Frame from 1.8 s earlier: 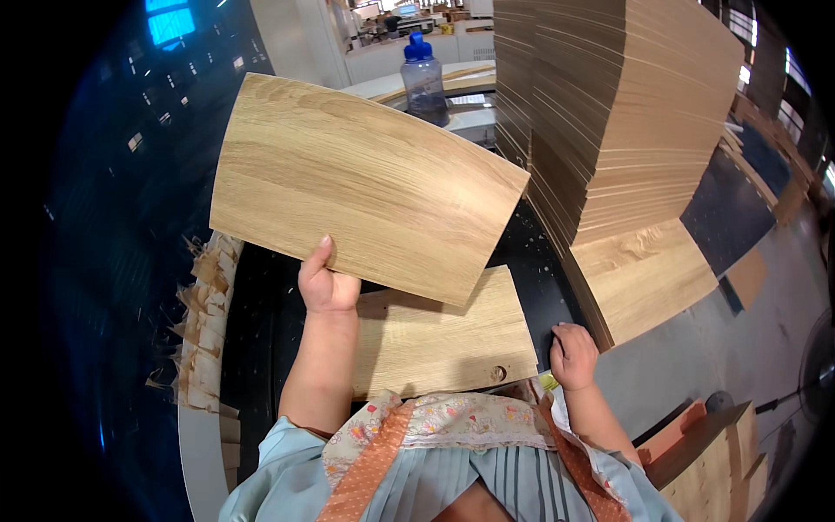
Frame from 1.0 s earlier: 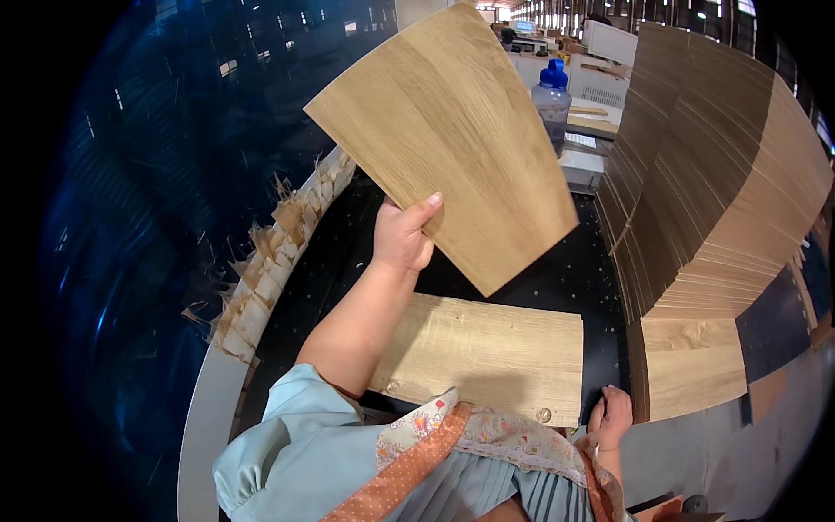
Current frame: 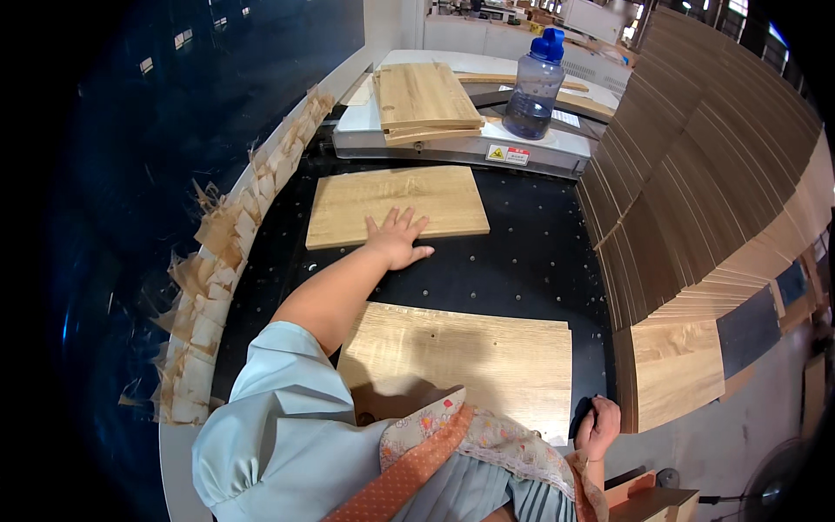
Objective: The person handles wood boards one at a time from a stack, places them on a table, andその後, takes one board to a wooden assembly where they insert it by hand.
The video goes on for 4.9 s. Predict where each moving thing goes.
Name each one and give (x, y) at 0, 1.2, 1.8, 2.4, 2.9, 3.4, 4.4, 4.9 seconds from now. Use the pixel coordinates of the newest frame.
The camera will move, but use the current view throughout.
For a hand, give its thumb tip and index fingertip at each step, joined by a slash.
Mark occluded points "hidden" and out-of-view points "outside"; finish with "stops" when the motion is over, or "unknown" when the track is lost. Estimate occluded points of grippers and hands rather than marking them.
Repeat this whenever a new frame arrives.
oak-grain wood board: (398, 204) hidden (372, 187) (321, 199) hidden hidden hidden hidden
drilled oak-grain wood boards: (459, 368) (459, 368) (459, 368) (455, 367) (460, 366) (461, 354) (455, 336) (460, 339)
right hand: (595, 412)/(595, 402) (597, 411)/(603, 398) (591, 406)/(595, 395) (539, 443)/(562, 406) (541, 435)/(562, 405) (532, 422)/(551, 393) (522, 419)/(542, 394) (526, 421)/(549, 398)

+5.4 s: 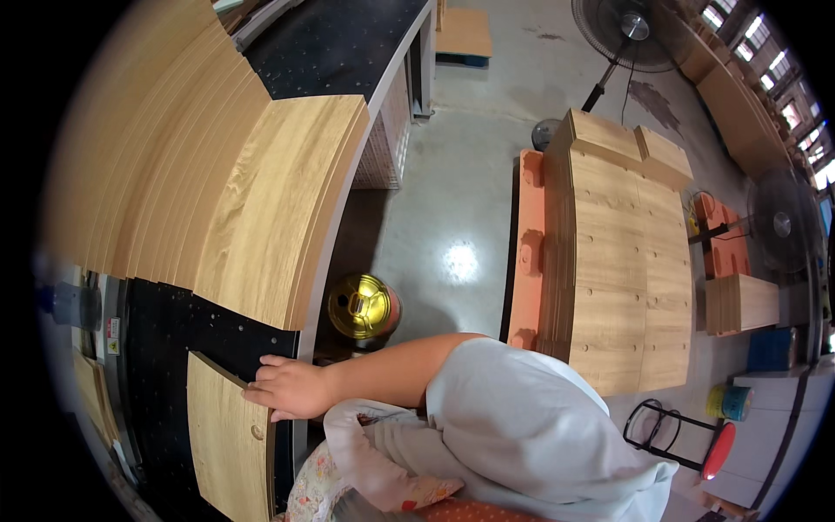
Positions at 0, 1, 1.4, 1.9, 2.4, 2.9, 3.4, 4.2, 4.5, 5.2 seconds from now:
oak-grain wood board: (274, 206) (274, 206) (274, 206) (274, 206) (274, 206) (274, 206) (271, 204) (289, 173) (306, 156) (326, 221)
left hand: (263, 489)/(236, 484) outside outside outside outside/(264, 521) (279, 515)/(247, 515) (288, 489)/(260, 485) stops
right hand: (279, 423)/(248, 395) (285, 404)/(253, 383) (288, 396)/(263, 376) (287, 391)/(264, 374) (290, 389)/(267, 376) (285, 318)/(268, 292) (294, 316)/(275, 308) (337, 251)/(319, 241) (346, 186)/(354, 191) (362, 274)/(344, 243)

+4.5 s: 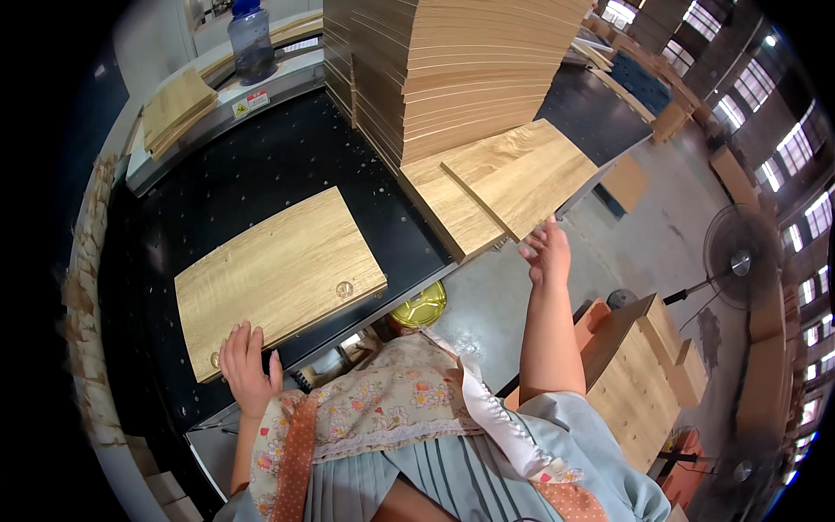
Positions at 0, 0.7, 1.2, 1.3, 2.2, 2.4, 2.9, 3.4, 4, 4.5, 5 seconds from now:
oak-grain wood board: (518, 175) (504, 224) (513, 204) (509, 200) (210, 218) (205, 234) (201, 227) (189, 246) (216, 228) (226, 233) (244, 218)
left hand: (270, 356)/(256, 331) (269, 354)/(254, 330) (271, 355)/(257, 331) (272, 355)/(256, 329) (280, 274)/(280, 244) (272, 309)/(263, 275) (279, 320)/(275, 275) (250, 315)/(244, 268) (214, 322)/(217, 273) (208, 332)/(209, 280) (259, 327)/(268, 312)
right hand: (547, 218)/(542, 224) (520, 271)/(517, 245) (527, 283)/(525, 237) (525, 282)/(521, 235) (331, 266)/(278, 243) (329, 299)/(278, 289) (321, 291)/(284, 287) (427, 224)/(421, 191) (418, 231)/(398, 213) (389, 247)/(363, 220) (395, 269)/(370, 233)

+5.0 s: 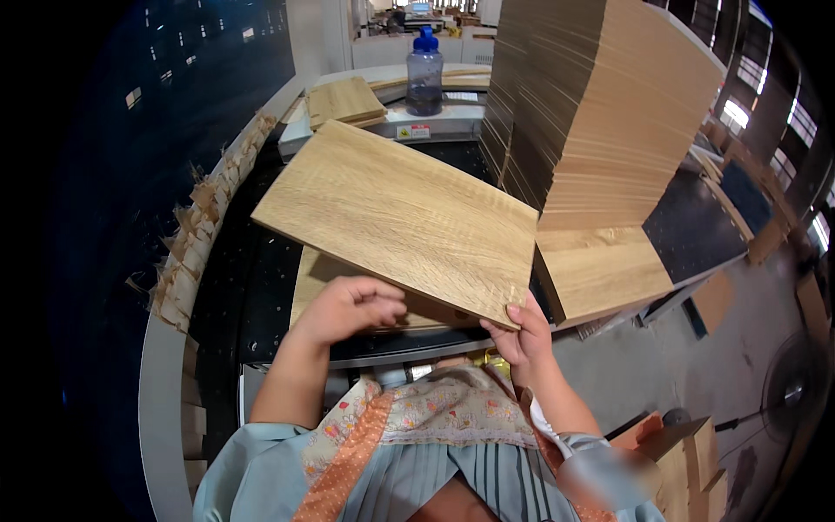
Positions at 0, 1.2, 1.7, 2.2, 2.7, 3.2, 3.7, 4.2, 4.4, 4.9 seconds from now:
oak-grain wood board: hidden (438, 158) (438, 158) (411, 163) (405, 209) (399, 276) (401, 284) stops
oak-grain wood board: (404, 222) (342, 200) (334, 195) (341, 185) (324, 158) (322, 179) (331, 167) (330, 169) (310, 163) (304, 166)
left hand: (390, 306)/(398, 299) (315, 245)/(312, 223) (314, 299)/(321, 274) (318, 301)/(321, 283) (296, 233)/(315, 219) (328, 187)/(334, 185) (369, 191)/(375, 195) (364, 208)/(364, 190) (338, 198)/(338, 185) (342, 194)/(335, 187)
right hand: (513, 306)/(500, 274) (472, 249)/(469, 230) (483, 190)/(478, 188) (464, 186)/(466, 177) (456, 209)/(466, 205) (484, 319)/(484, 314) (530, 296)/(531, 292) (534, 305)/(535, 303) (533, 306)/(534, 304) (539, 301)/(538, 302)

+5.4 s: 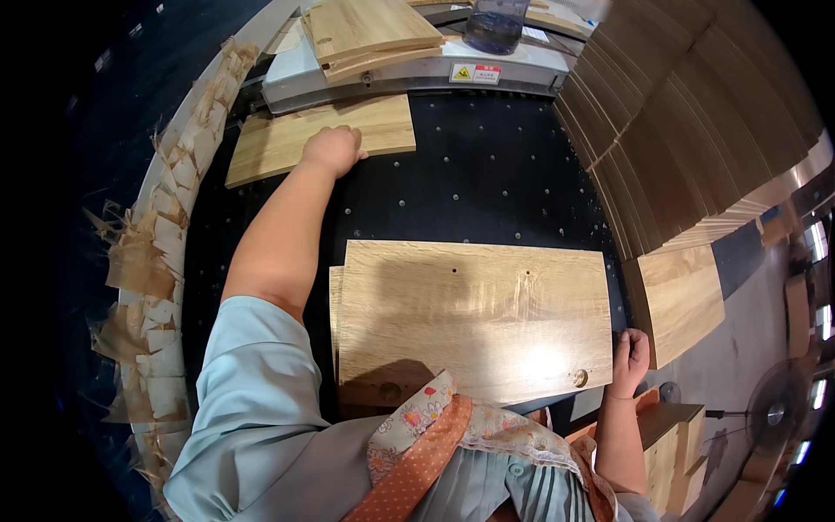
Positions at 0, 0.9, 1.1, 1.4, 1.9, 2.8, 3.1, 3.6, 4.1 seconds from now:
oak-grain wood board: (475, 320) (475, 320) (483, 308) (478, 322) (489, 338) (535, 376) (557, 390) (568, 385) (522, 503)
oak-grain wood board: (320, 137) (474, 259) (474, 259) hidden hidden hidden hidden hidden hidden
left hand: (361, 153)/(349, 145) (312, 252)/(293, 220) (323, 343)/(306, 311) (325, 365)/(311, 331) (331, 376)/(318, 339) (353, 395)/(330, 354) (349, 389)/(330, 351) (338, 391)/(313, 348) (330, 387)/(308, 348)
right hand: (627, 334)/(624, 336) (606, 354)/(611, 322) (577, 376)/(598, 317) (577, 366)/(589, 308) (580, 349)/(586, 304) (561, 366)/(595, 314) (562, 365)/(597, 320) (641, 352)/(665, 337) (685, 369)/(689, 358)

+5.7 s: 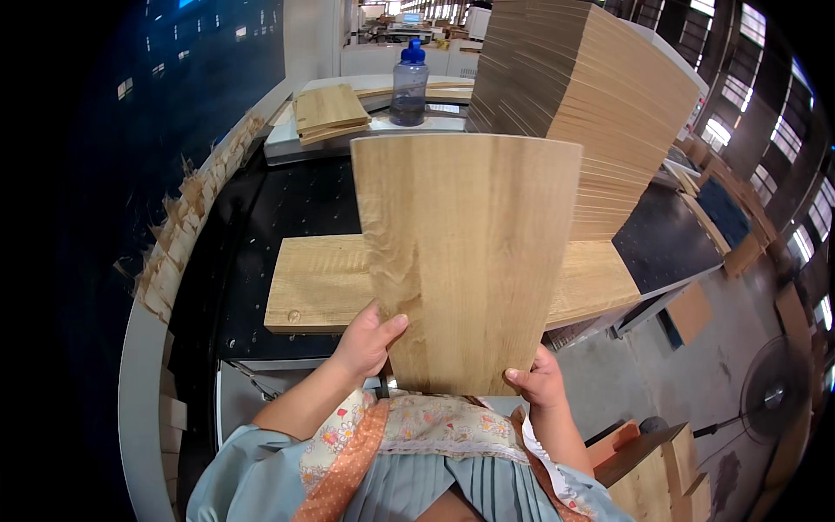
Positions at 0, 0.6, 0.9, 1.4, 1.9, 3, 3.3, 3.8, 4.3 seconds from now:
oak-grain wood board: (463, 261) (428, 211) (341, 271) (362, 239) (386, 229) (373, 239) (370, 240) (367, 235) (363, 230)
left hand: (406, 316)/(414, 289) (386, 296)/(380, 263) (364, 308)/(399, 279) (398, 324)/(400, 283) (390, 324)/(396, 280) (328, 271)/(352, 250) (313, 273)/(337, 247) (311, 266)/(334, 245) (316, 262)/(335, 241)
right hand: (510, 374)/(506, 344) (511, 351)/(513, 324) (502, 342)/(486, 310) (454, 343)/(430, 309) (499, 308)/(511, 274) (472, 316)/(486, 276) (469, 320)/(482, 278) (496, 311)/(473, 286) (468, 323)/(459, 296)

